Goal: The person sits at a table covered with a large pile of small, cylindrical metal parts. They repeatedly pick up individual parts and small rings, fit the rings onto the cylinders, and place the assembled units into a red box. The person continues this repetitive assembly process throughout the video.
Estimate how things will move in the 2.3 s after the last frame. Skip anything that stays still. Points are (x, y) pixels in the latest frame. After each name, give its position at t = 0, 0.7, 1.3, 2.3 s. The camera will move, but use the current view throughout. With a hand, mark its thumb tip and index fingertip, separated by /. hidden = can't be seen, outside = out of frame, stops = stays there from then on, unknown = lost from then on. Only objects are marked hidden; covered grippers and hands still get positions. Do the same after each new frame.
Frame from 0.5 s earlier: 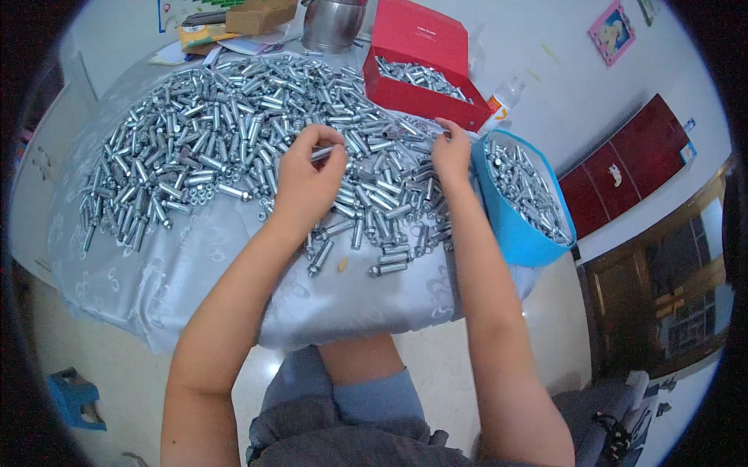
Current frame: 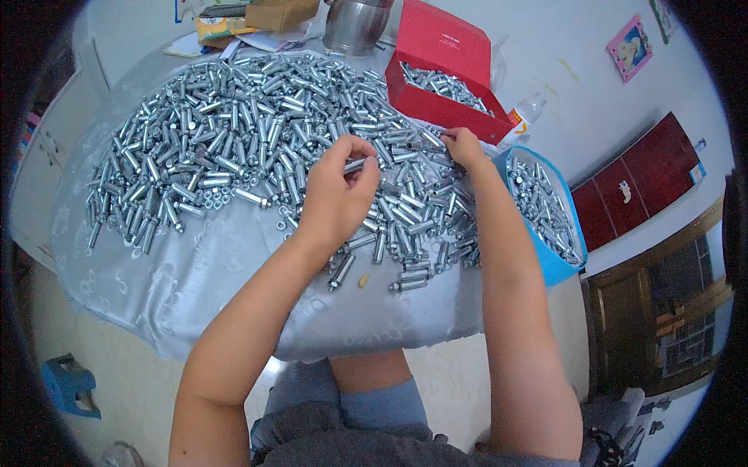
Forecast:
left hand: (373, 161)/(372, 156) (377, 169)/(375, 164) (377, 175)/(375, 170) (381, 178)/(379, 170)
right hand: (443, 139)/(443, 133) (445, 152)/(448, 149) (428, 166)/(418, 163) (425, 178)/(402, 158)

